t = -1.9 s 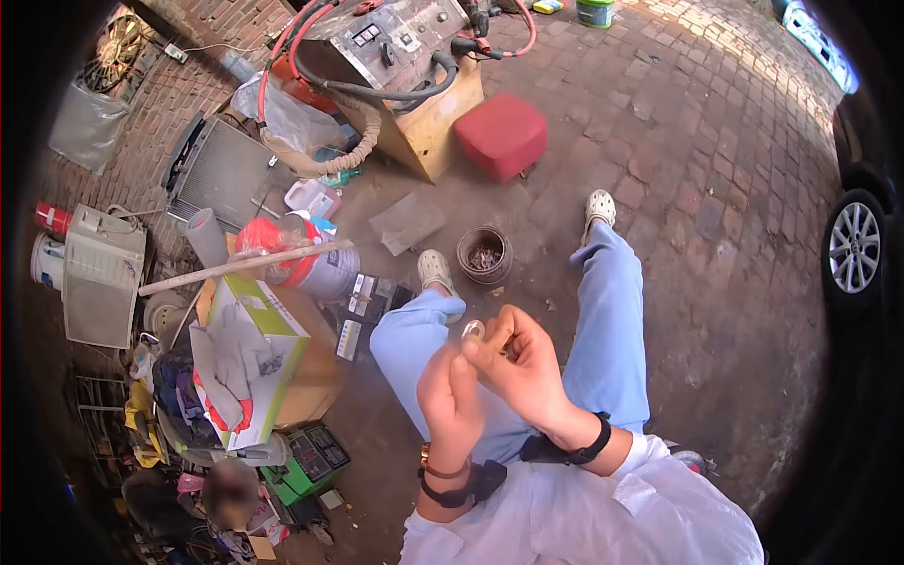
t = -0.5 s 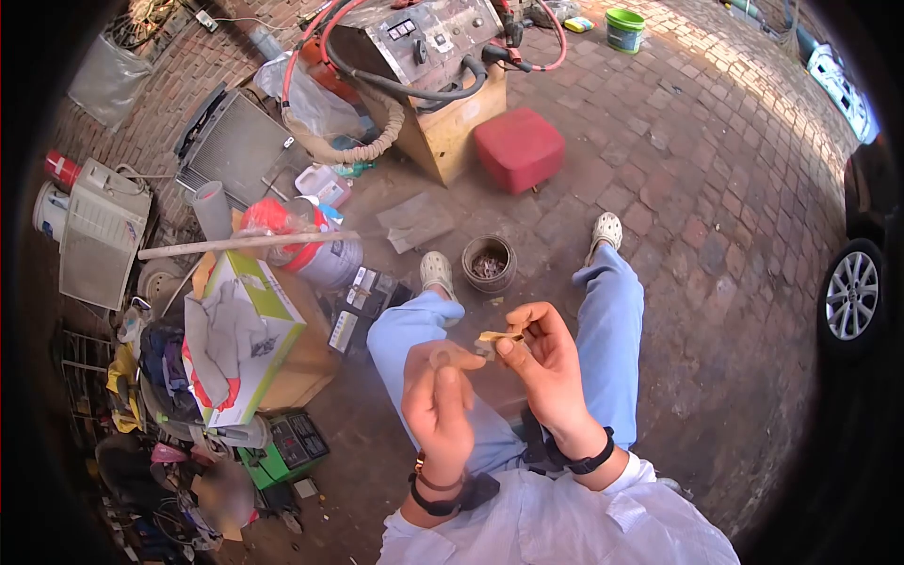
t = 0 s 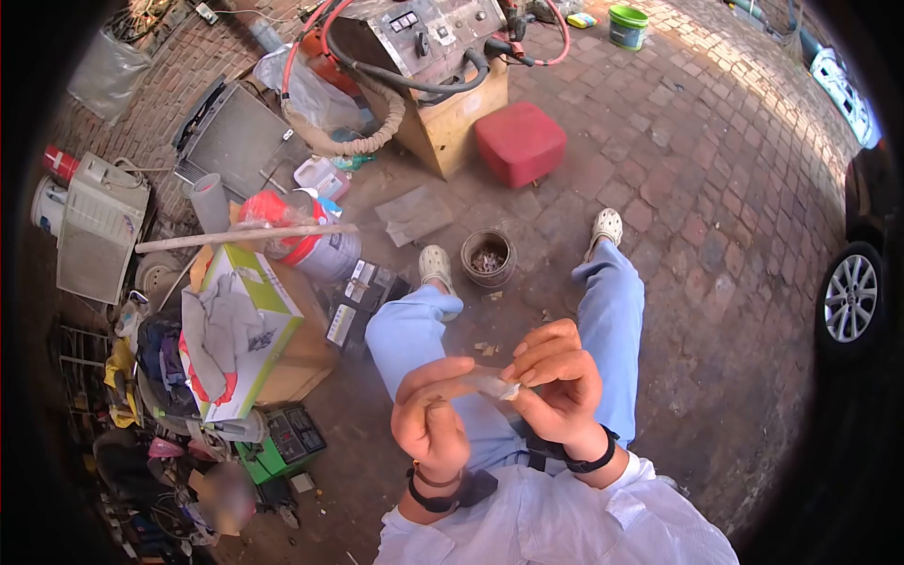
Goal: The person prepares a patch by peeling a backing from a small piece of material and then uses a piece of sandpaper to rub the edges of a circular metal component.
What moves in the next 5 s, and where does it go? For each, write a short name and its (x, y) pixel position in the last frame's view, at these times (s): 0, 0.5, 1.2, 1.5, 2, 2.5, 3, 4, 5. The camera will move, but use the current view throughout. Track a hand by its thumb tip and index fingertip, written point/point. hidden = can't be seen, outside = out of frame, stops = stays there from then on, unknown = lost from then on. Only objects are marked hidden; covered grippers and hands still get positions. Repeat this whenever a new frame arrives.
folded yellow-backed sandpaper piece: (494, 384) (512, 391) (501, 348) (498, 338) (497, 340) (520, 382) (492, 374) (508, 363) (529, 339)
copper ring terminal: (436, 403) (444, 387) (455, 365) (458, 349) (454, 344) hidden hidden (484, 357) (483, 354)
left hand: (435, 400)/(458, 390) (455, 420)/(466, 413) (458, 366)/(482, 351) (460, 357)/(479, 344) (458, 354)/(474, 339) (495, 407)/(500, 393) (451, 386)/(459, 371) (475, 370)/(492, 363) (464, 359)/(473, 392)
right hand: (508, 384)/(527, 374) (508, 383)/(542, 374) (518, 348)/(521, 349) (519, 334)/(519, 335) (511, 347)/(517, 327) (529, 371)/(545, 362) (512, 382)/(531, 381) (495, 352)/(509, 357) (530, 335)/(524, 340)

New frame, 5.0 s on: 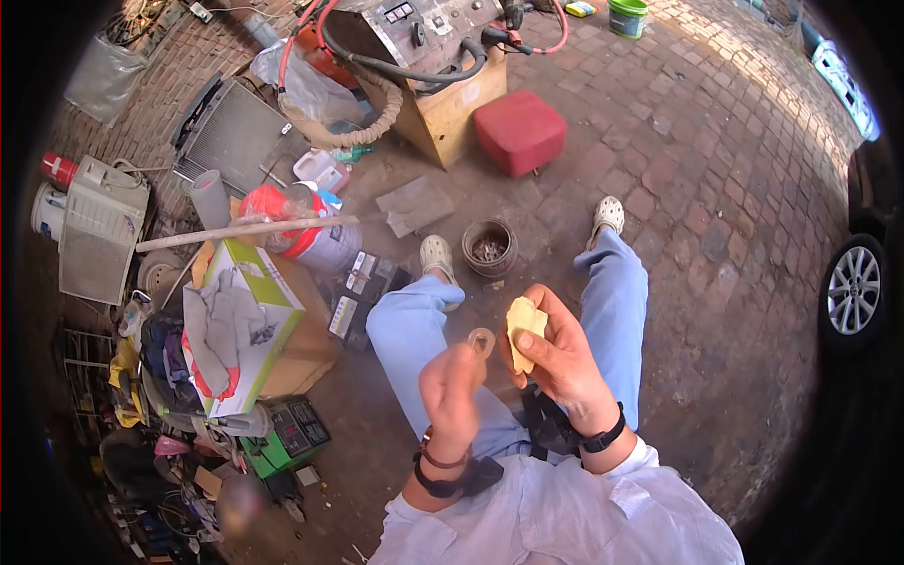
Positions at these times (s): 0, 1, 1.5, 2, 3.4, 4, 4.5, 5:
folded yellow-backed sandpaper piece: (525, 328) (568, 327) (533, 363) (529, 362) (532, 350) (530, 350) (568, 304) (538, 311)
copper ring terminal: (480, 343) (492, 361) (507, 365) (502, 360) (496, 351) (499, 344) (498, 351) (488, 319)
left hand: (461, 348)/(470, 382) (475, 366)/(481, 385) (495, 378)/(502, 390) (494, 372)/(499, 391) (480, 361)/(483, 391) (488, 352)/(487, 385) (479, 356)/(480, 393) (497, 334)/(507, 352)
right hand: (526, 323)/(521, 329) (562, 313)/(566, 336) (519, 351)/(552, 367) (515, 349)/(553, 366) (515, 339)/(550, 357) (515, 340)/(549, 359) (564, 288)/(566, 315) (543, 325)/(542, 329)

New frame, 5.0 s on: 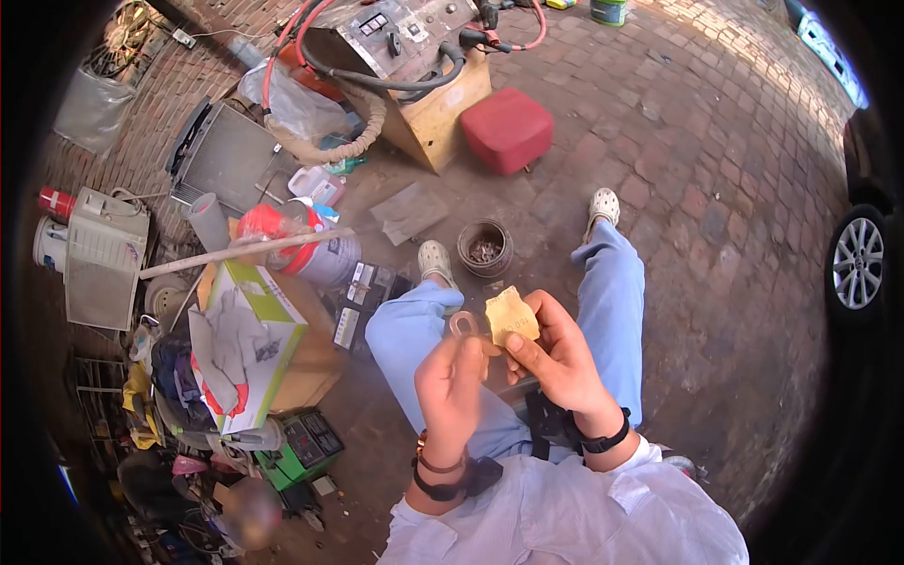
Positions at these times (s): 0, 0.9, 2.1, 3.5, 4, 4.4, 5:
folded yellow-backed sandpaper piece: (510, 316) (496, 343) (509, 387) (531, 345) (517, 345) (513, 342) (522, 328)
copper ring terminal: (463, 326) (468, 327) (491, 364) (487, 371) (491, 360) (486, 357) (499, 347)
left hand: (472, 341)/(486, 357) (471, 336)/(467, 325) (482, 383)/(481, 392) (474, 380)/(464, 403) (490, 367)/(490, 376) (480, 360)/(487, 353) (497, 352)/(503, 337)
right hand: (514, 330)/(515, 333) (493, 355)/(495, 346) (520, 392)/(510, 367) (522, 360)/(519, 349) (505, 350)/(510, 350) (501, 346)/(507, 351) (512, 331)/(516, 339)

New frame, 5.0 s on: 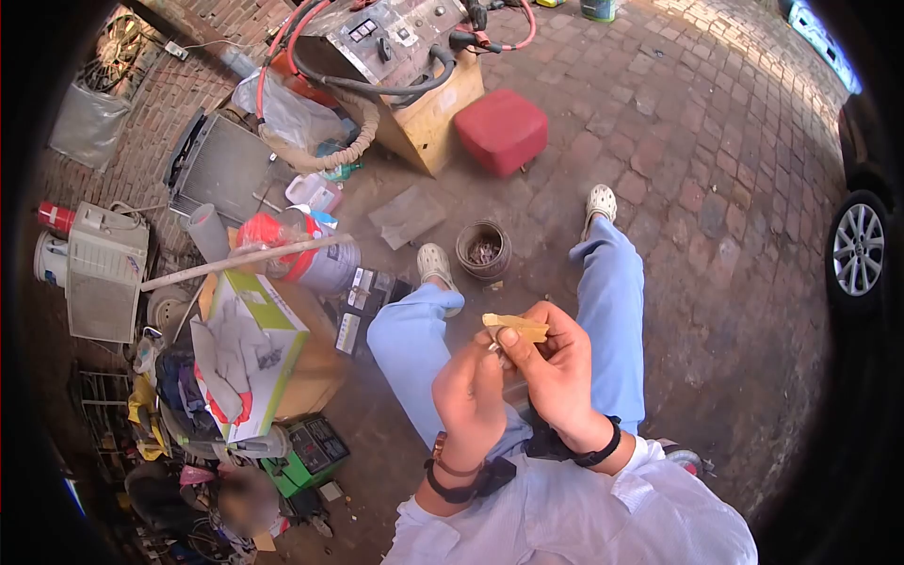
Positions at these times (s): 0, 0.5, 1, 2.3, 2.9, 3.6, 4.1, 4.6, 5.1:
folded yellow-backed sandpaper piece: (516, 328) (514, 322) (513, 325) (485, 357) stops
copper ring terminal: (493, 347) (494, 340) (498, 357) (456, 376) (456, 371) (457, 365) (462, 368) hidden hidden
left hand: (491, 353)/(497, 338) (497, 350)/(501, 354) (465, 352)/(493, 367) (422, 342)/(444, 367) (431, 340)/(447, 366) (426, 338)/(445, 359) (432, 342)/(445, 365) (438, 340)/(455, 363) (438, 344)/(457, 367)
right hand: (506, 332)/(510, 339) (505, 325)/(511, 330) (510, 325)/(514, 332) (469, 364)/(490, 362) stops

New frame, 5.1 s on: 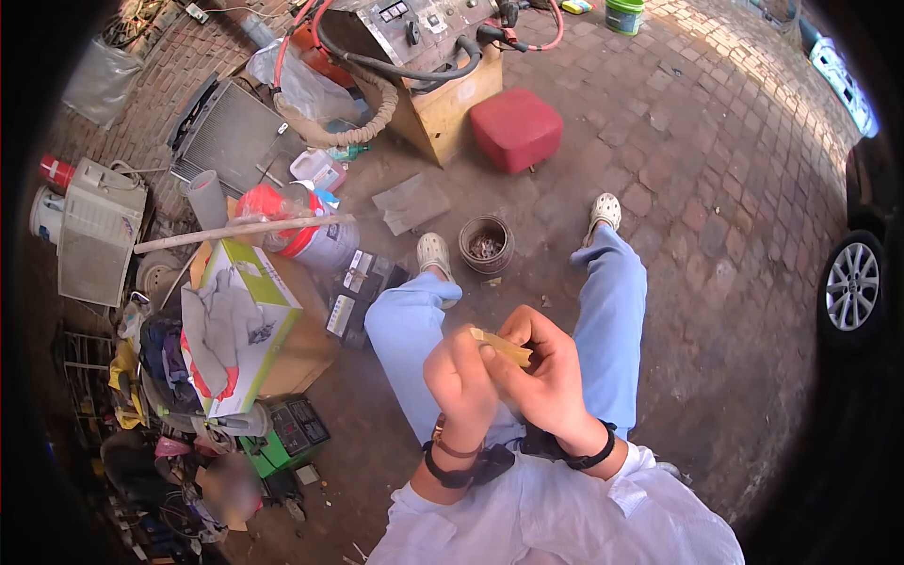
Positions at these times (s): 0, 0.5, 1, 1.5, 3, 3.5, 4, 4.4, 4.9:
folded yellow-backed sandpaper piece: (503, 346) (506, 344) (510, 339) (509, 334) (541, 305) (639, 231) (611, 204) (605, 204) (597, 205)
copper ring terminal: hidden hidden hidden hidden hidden hidden (546, 348) (535, 348) (543, 310)
left hand: (461, 331)/(476, 356) (468, 330)/(480, 351) (464, 326)/(482, 337) (469, 322)/(489, 341) (485, 315)/(491, 300) (516, 284)/(514, 286) (550, 353)/(545, 358) (548, 342)/(548, 356) (542, 310)/(546, 315)
right hand: (487, 350)/(512, 355) (489, 350)/(515, 352) (494, 346)/(519, 346) (494, 337)/(515, 342) (534, 307)/(540, 310) (637, 230)/(632, 222) (614, 204)/(611, 204) (602, 201)/(607, 208) (595, 205)/(597, 208)

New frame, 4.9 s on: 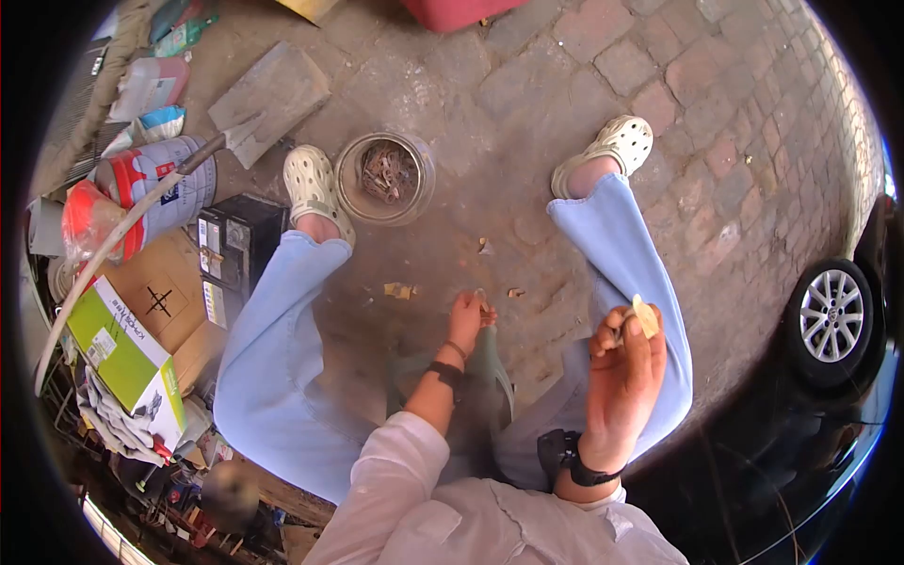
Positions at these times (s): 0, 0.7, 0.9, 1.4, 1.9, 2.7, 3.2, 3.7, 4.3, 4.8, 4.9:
folded yellow-backed sandpaper piece: (643, 316) outside outside outside outside outside outside outside outside stops
copper ring terminal: (480, 298) outside outside outside outside outside outside outside outside stops
left hand: (479, 294)/(485, 300) outside outside outside outside outside outside outside outside outside outside
right hand: (641, 319)/(640, 317) outside outside outside outside outside outside outside outside stops

